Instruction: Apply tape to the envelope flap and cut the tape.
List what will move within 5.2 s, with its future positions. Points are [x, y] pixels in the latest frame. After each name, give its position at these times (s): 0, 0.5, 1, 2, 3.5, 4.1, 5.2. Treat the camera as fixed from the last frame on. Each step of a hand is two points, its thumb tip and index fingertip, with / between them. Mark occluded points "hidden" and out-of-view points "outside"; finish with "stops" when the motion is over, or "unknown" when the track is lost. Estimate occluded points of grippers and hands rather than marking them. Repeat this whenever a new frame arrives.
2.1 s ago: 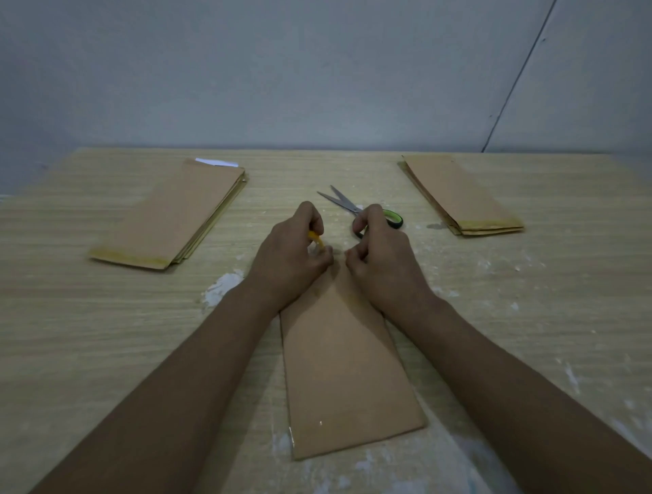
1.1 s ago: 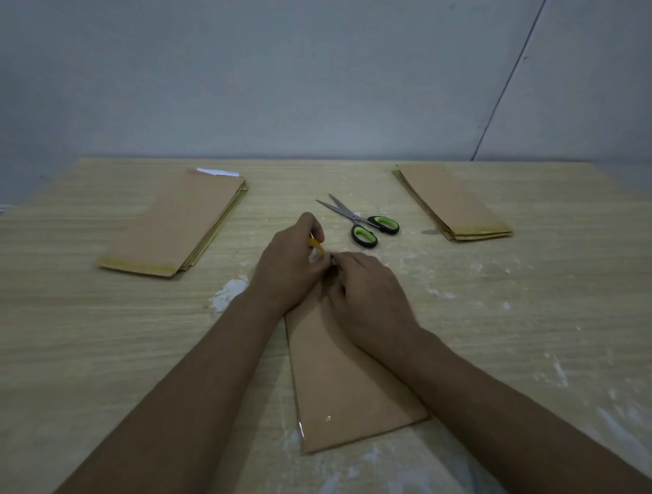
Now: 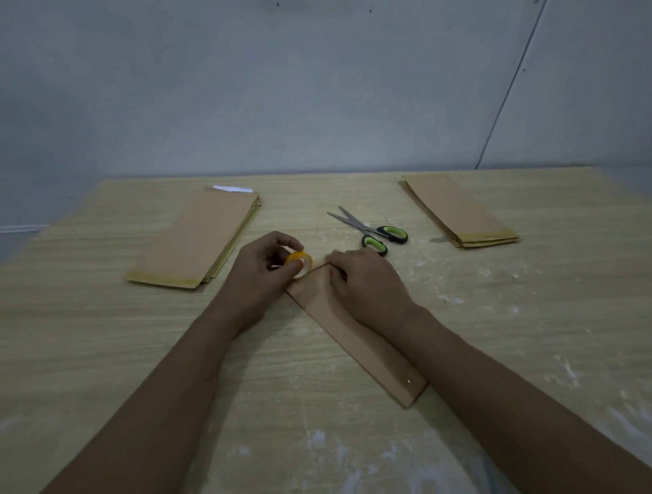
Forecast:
small yellow tape roll: [298, 264] [286, 272] [288, 276] [276, 276] [270, 283] [270, 280] [273, 273]
left hand: [302, 261]/[305, 253] [295, 271]/[303, 267] [302, 277]/[305, 272] [291, 280]/[299, 278] [279, 283]/[284, 283] [283, 284]/[289, 289] [281, 269]/[291, 265]
right hand: [333, 264]/[329, 264] [333, 268]/[323, 249] [333, 269]/[321, 256] [322, 278]/[309, 264] [315, 287]/[295, 272] [294, 290]/[291, 280] [305, 276]/[295, 261]

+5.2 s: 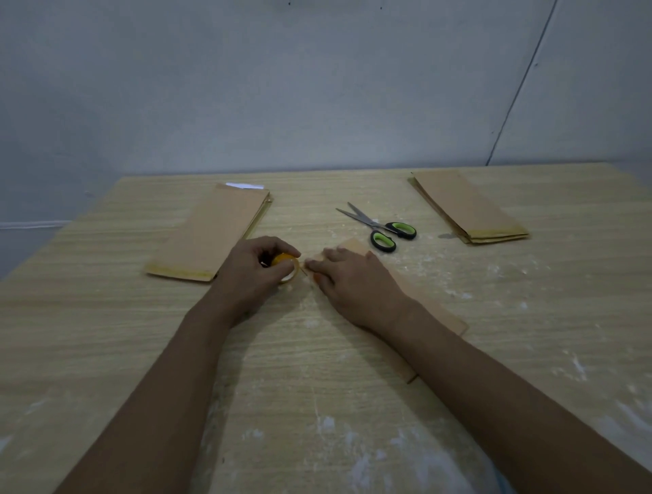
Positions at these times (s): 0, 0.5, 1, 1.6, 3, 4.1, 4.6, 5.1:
small yellow tape roll: [284, 267] [285, 267] [285, 270] [285, 271] [284, 272] [294, 248] [283, 214] [318, 214]
scissors with green and black handles: [376, 226] [377, 227] [381, 231] [370, 296] [353, 305] [353, 305] [382, 247] [402, 223]
left hand: [292, 263]/[302, 259] [290, 264]/[301, 260] [286, 266]/[298, 259] [281, 265]/[297, 259] [281, 261]/[297, 254] [288, 245]/[303, 236] [285, 211]/[282, 193] [322, 214]/[322, 203]
right hand: [315, 270]/[305, 255] [391, 232]/[400, 235] [390, 236]/[399, 233] [366, 298]/[390, 289] [353, 286]/[354, 282] [331, 306]/[367, 294] [360, 253]/[388, 263] [389, 237]/[401, 239]

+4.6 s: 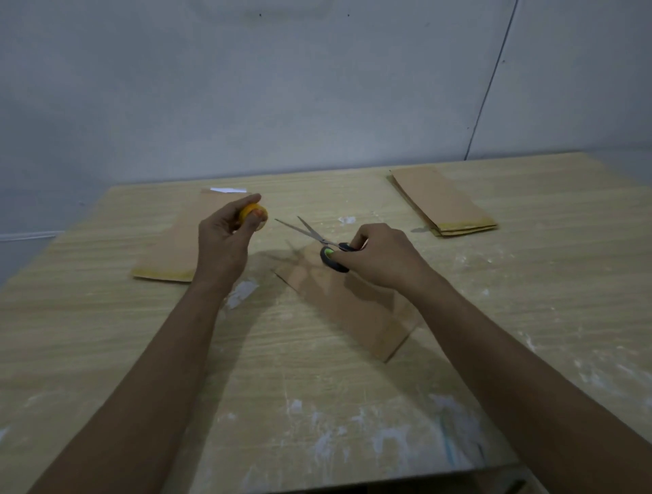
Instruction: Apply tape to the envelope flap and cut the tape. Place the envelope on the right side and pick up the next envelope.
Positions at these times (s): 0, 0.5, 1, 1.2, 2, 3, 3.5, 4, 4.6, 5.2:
brown paper envelope: [347, 295] [347, 295] [347, 295] [346, 296] [346, 292] [345, 294] [345, 298] [345, 291] [383, 232] [436, 203]
small yellow tape roll: [254, 216] [291, 216] [292, 226] stops
scissors with green and black handles: [326, 242] [357, 227] [349, 220] [356, 223] stops
left hand: [260, 213]/[256, 197] [298, 215]/[298, 204] [300, 226]/[300, 214] [298, 227]/[299, 216] [296, 227]/[296, 218] [286, 225]/[274, 220] [307, 249]/[302, 245] [305, 234]/[309, 232] [333, 188]/[333, 196] [362, 200]/[362, 197]
right hand: [328, 249]/[358, 258] [363, 233]/[374, 235] [350, 224]/[350, 223] [306, 265]/[293, 257] [291, 283]/[279, 265] [313, 261]/[329, 240] [316, 263]/[331, 225] [340, 229]/[336, 222] [357, 236]/[398, 212] [400, 218]/[443, 199]

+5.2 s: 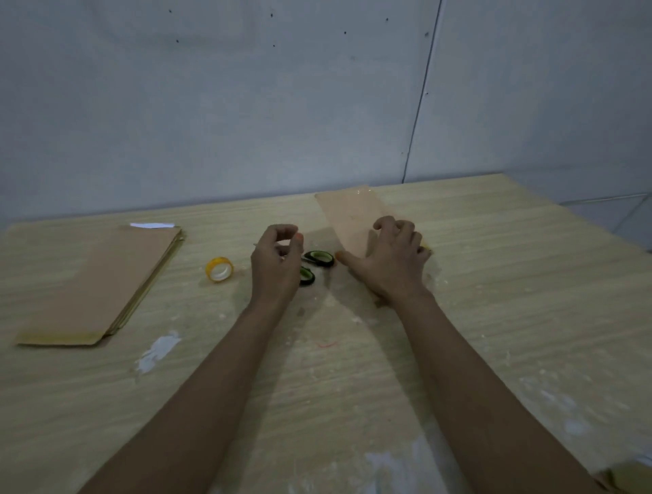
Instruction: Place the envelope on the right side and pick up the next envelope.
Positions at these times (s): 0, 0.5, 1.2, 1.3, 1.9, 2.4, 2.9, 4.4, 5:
brown paper envelope: [369, 236] [375, 221] [380, 226] stops
brown envelope with white flap strip: [104, 282] [104, 282] [104, 282] [104, 282] [104, 282] [111, 275] [114, 259] [269, 236] [267, 246]
olive-yellow envelope: hidden hidden hidden hidden hidden hidden [129, 286] [112, 277] [117, 267]
left hand: [296, 235]/[296, 231] [327, 265]/[328, 257] [313, 265]/[317, 260] [300, 266]/[304, 262] [163, 287]/[157, 272] [111, 292]/[111, 291] [84, 278]/[86, 281] [123, 294]/[113, 283] [127, 284]/[130, 289]
right hand: [337, 251]/[379, 229] [351, 234]/[389, 210] [333, 222]/[336, 227] [317, 229]/[321, 235] [228, 323]/[228, 321] [209, 353]/[208, 340] [175, 308]/[162, 281] [315, 214]/[288, 222] [311, 221]/[284, 233]

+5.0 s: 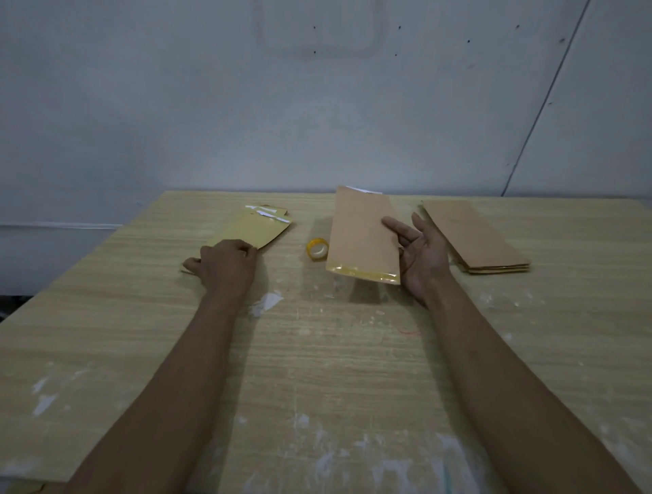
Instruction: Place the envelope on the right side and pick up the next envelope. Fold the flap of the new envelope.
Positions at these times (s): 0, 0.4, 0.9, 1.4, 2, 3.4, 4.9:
brown envelope with white flap strip: [363, 234] [363, 236] [369, 240] [383, 271] [376, 306] [385, 340] [380, 348]
olive-yellow envelope: [246, 231] [239, 229] [229, 240] stops
left hand: [247, 247]/[247, 251] [237, 233]/[241, 240] [320, 231]/[317, 227] [355, 273]/[356, 256] [319, 247]/[319, 243] [327, 284]/[334, 276] [322, 301]/[335, 295]
right hand: [407, 217]/[380, 225] [410, 217]/[380, 224] [421, 221]/[386, 229] [402, 248]/[399, 232] [385, 278]/[367, 261] [363, 281]/[350, 257] [344, 289]/[339, 279]

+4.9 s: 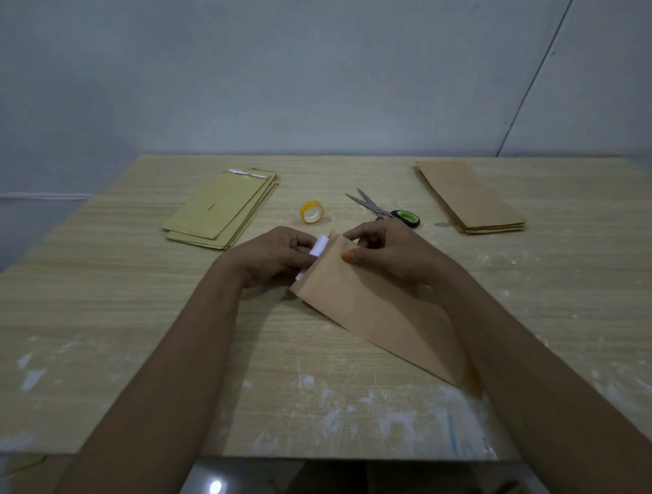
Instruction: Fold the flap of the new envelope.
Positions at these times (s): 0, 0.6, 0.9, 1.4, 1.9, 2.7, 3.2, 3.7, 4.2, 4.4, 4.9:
brown envelope with white flap strip: [382, 308] [381, 305] [374, 307] [380, 307] [385, 309] [385, 315] [360, 324] [342, 331] [337, 319] [314, 319] [316, 324]
left hand: [320, 264]/[332, 258] [324, 273]/[339, 258] [318, 270]/[337, 257] [320, 271]/[337, 262] [326, 255]/[336, 264] [332, 258]/[334, 253] [334, 262]/[341, 237] [332, 259]/[330, 248] [336, 258]/[338, 238] [330, 255]/[336, 241] [333, 257]/[343, 250]
right hand: [343, 251]/[337, 241] [339, 253]/[337, 250] [339, 255]/[334, 247] [343, 262]/[338, 252] [344, 258]/[346, 251] [351, 251]/[349, 243] [353, 222]/[351, 222] [347, 255]/[346, 246] [352, 235]/[351, 229] [353, 237]/[358, 242] [350, 269]/[348, 264]

